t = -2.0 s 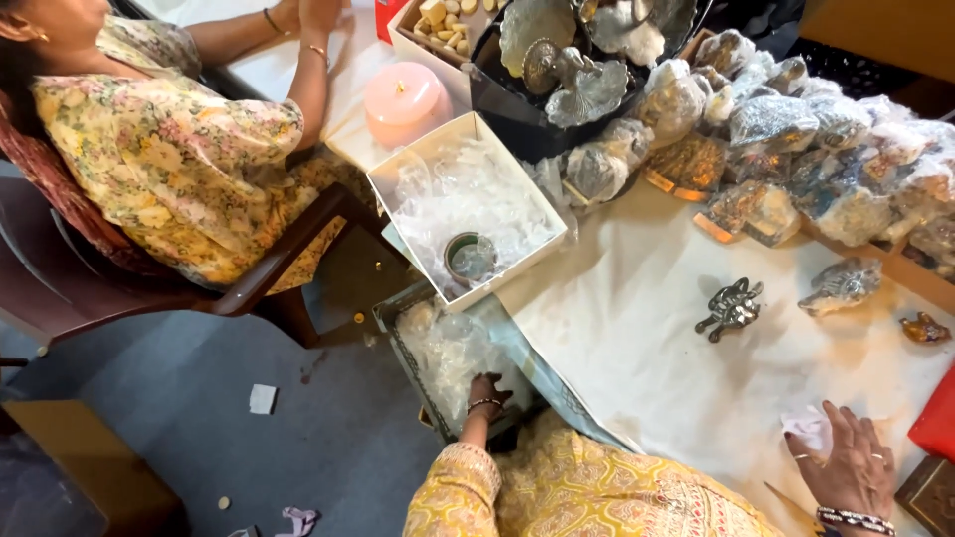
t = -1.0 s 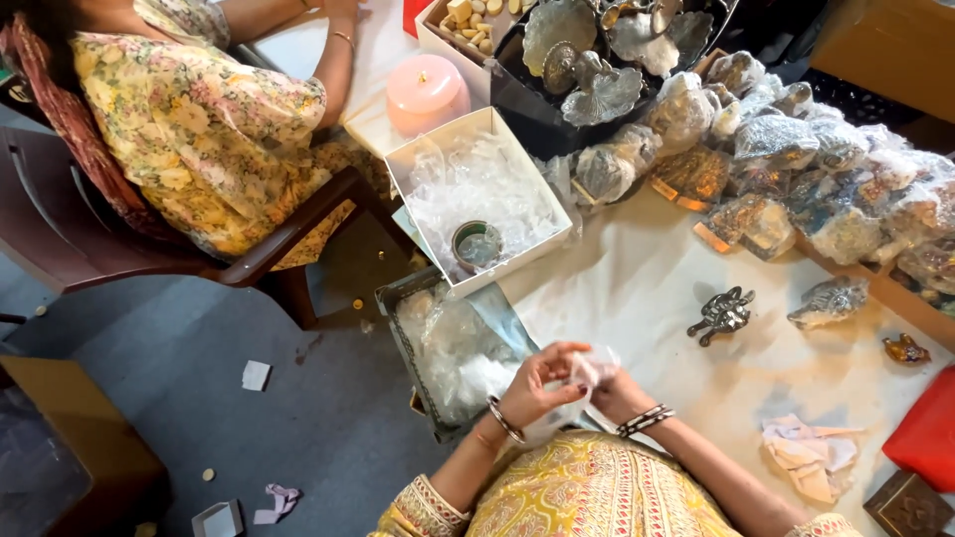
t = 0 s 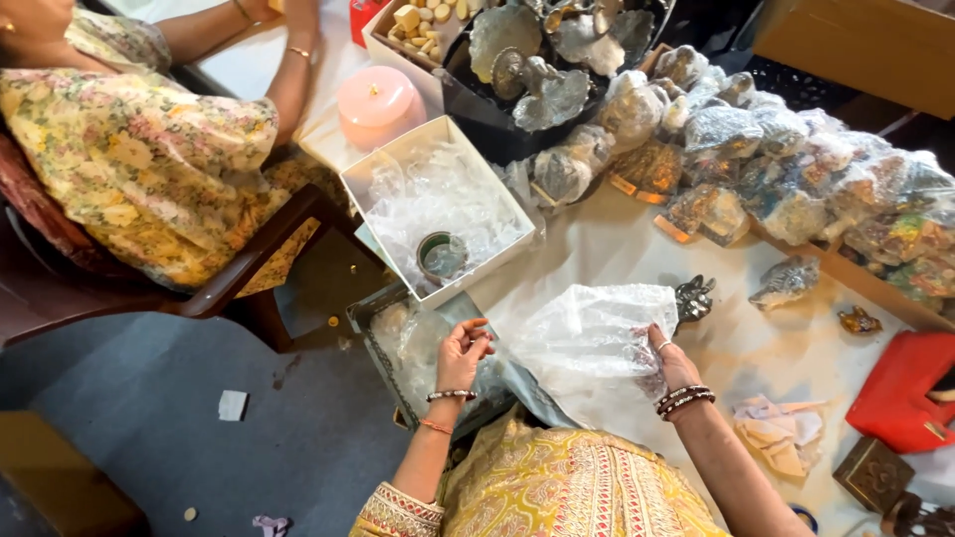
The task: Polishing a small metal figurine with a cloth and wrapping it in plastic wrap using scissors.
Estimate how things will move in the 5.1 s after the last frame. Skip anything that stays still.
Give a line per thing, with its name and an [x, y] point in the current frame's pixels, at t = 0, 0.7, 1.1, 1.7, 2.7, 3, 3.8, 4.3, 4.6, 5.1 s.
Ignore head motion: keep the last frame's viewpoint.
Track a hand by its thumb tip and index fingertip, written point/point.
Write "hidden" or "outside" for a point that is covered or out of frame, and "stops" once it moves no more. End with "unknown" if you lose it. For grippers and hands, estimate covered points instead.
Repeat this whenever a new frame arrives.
clear plastic wrap sheet: [594, 334] [612, 374] [612, 359] [660, 367] [593, 354] [604, 342] [625, 379] [672, 381] [662, 369] [671, 396]
left hand: [490, 343]/[488, 323] [599, 321]/[599, 322] [665, 385]/[666, 385] [688, 373]/[680, 368] [693, 362]/[689, 355] [697, 378]/[694, 376] [681, 356]/[676, 357] [625, 362]/[621, 337] [627, 335]/[616, 318] [676, 413]/[700, 357]
right hand: [655, 327]/[635, 333] [652, 390]/[654, 375] [682, 391]/[692, 340] [711, 399]/[714, 393] [692, 397]/[711, 369] [694, 399]/[699, 366] [681, 399]/[683, 392] [783, 387]/[777, 383] [760, 389]/[770, 381] [713, 400]/[715, 378]

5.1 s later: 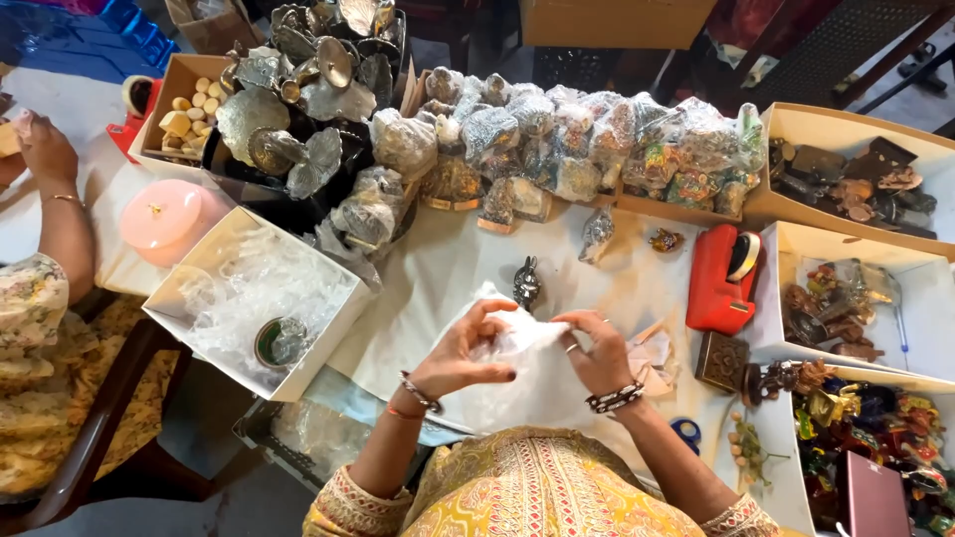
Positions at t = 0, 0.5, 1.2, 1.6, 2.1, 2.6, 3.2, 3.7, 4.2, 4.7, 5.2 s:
clear plastic wrap sheet: [518, 358] [457, 346] [497, 377] [510, 366] [506, 330] [522, 324] [541, 298] [514, 286] [460, 309] [489, 331] [496, 314]
left hand: [513, 373]/[516, 316] [520, 388]/[535, 344] [491, 347]/[479, 347] [480, 316]/[469, 329] [406, 284]/[419, 278] [418, 301]/[418, 283] [464, 317]/[474, 310] [386, 298]/[384, 288] [539, 372]/[527, 317] [465, 341]/[428, 299] [435, 324]/[367, 283]
right hand: [561, 342]/[553, 324] [537, 374]/[528, 325] [551, 356]/[552, 356] [564, 339]/[564, 339] [597, 320]/[589, 324] [628, 306]/[619, 309] [646, 301]/[636, 300] [630, 302]/[619, 301] [573, 320]/[539, 314] [582, 332]/[584, 304] [584, 318]/[579, 325]

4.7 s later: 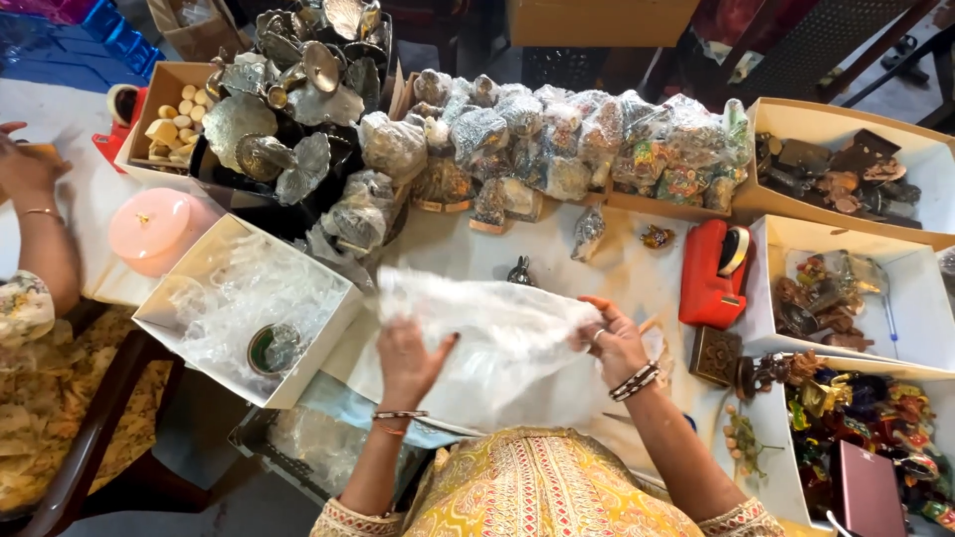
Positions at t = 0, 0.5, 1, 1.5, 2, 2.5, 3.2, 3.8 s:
clear plastic wrap sheet: [485, 331] [492, 314] [468, 308] [518, 338] [556, 335] [495, 342] [505, 351] [501, 369]
left hand: [461, 342]/[424, 301] [431, 325]/[362, 286] [513, 372]/[481, 314] [518, 394]/[515, 390] [493, 373]/[490, 376] [525, 355]/[514, 318] [442, 302]/[449, 300] [483, 310]/[485, 318]
right hand: [579, 330]/[580, 303] [580, 316]/[576, 323] [553, 333]/[555, 350] [588, 308]/[578, 310] [647, 287]/[641, 301] [548, 325]/[551, 325] [581, 315]/[559, 330] [543, 344]/[543, 335]

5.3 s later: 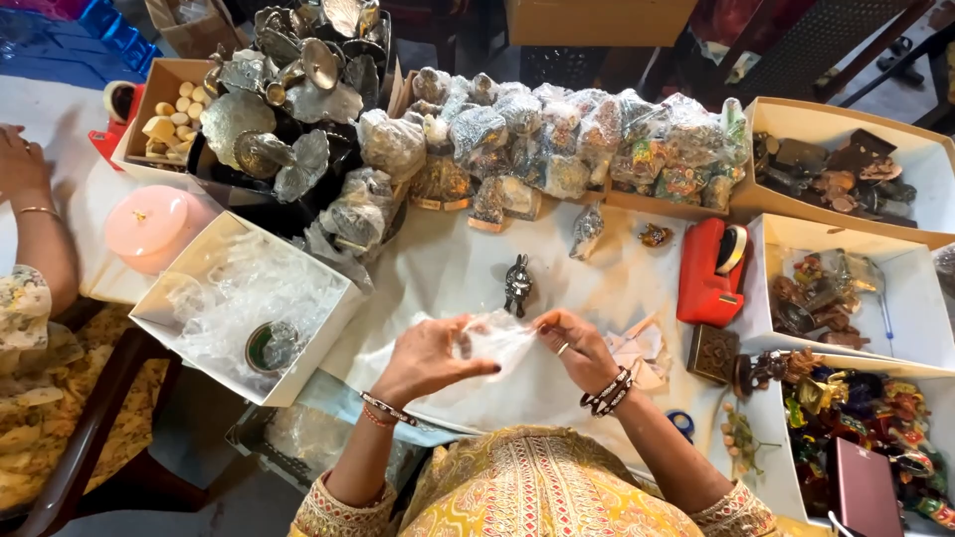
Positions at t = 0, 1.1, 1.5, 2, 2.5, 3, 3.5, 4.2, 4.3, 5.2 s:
clear plastic wrap sheet: [470, 355] [459, 365] [448, 373] [474, 367] [437, 375] [377, 385] [335, 391] [337, 393] [345, 392] [452, 357]
blue-handled scissors: [673, 425] [673, 425] [673, 425] [668, 420] [652, 427] [475, 362] [349, 340] [356, 323] [360, 325] [515, 314]
left hand: [492, 358]/[482, 337] [543, 355]/[538, 351] [511, 339]/[510, 348] [527, 325]/[524, 324] [499, 318]/[495, 324] [376, 305]/[376, 315] [339, 320]/[340, 321] [341, 317]/[339, 315] [364, 324]/[361, 322] [391, 314]/[405, 315]
right hand: [544, 336]/[536, 334] [576, 349]/[568, 337] [680, 383]/[672, 377] [685, 425]/[676, 413] [673, 446]/[666, 420] [502, 379]/[493, 360] [383, 353]/[377, 333] [391, 335]/[383, 324] [393, 340]/[386, 323] [526, 340]/[527, 310]

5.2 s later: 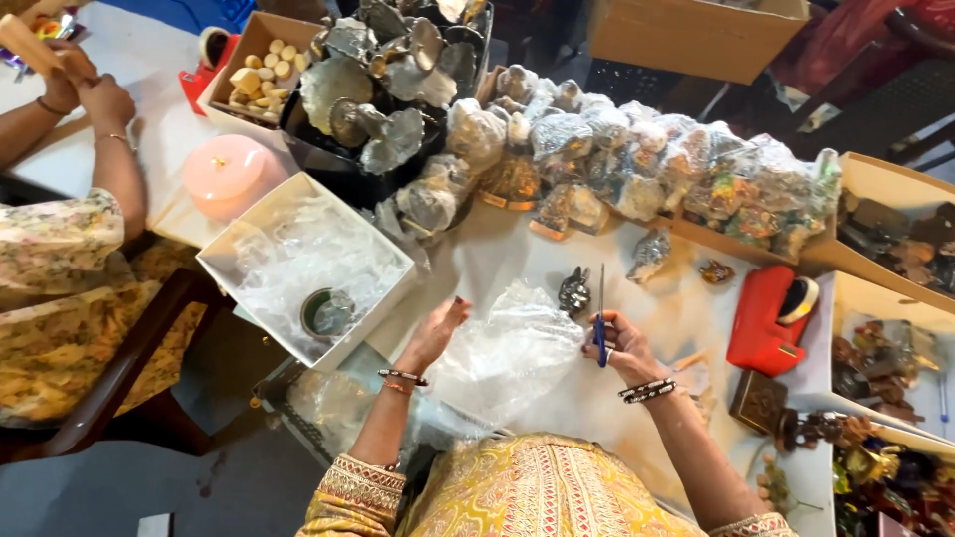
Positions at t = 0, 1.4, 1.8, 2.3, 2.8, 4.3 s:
clear plastic wrap sheet: [507, 355] [399, 326] [389, 308] [367, 299] [356, 306] [396, 372]
blue-handled scissors: [600, 325] [509, 364] [485, 346] [452, 318] [434, 288] [487, 332]
left hand: [460, 302]/[468, 305] [439, 307]/[448, 308] [425, 312]/[430, 312] [411, 298]/[412, 306] [399, 291]/[403, 297] [495, 364]/[493, 336]
right hand: [587, 351]/[591, 321] [511, 391]/[498, 363] [491, 368]/[478, 346] [467, 332]/[453, 317] [440, 304]/[433, 295] [490, 353]/[479, 321]

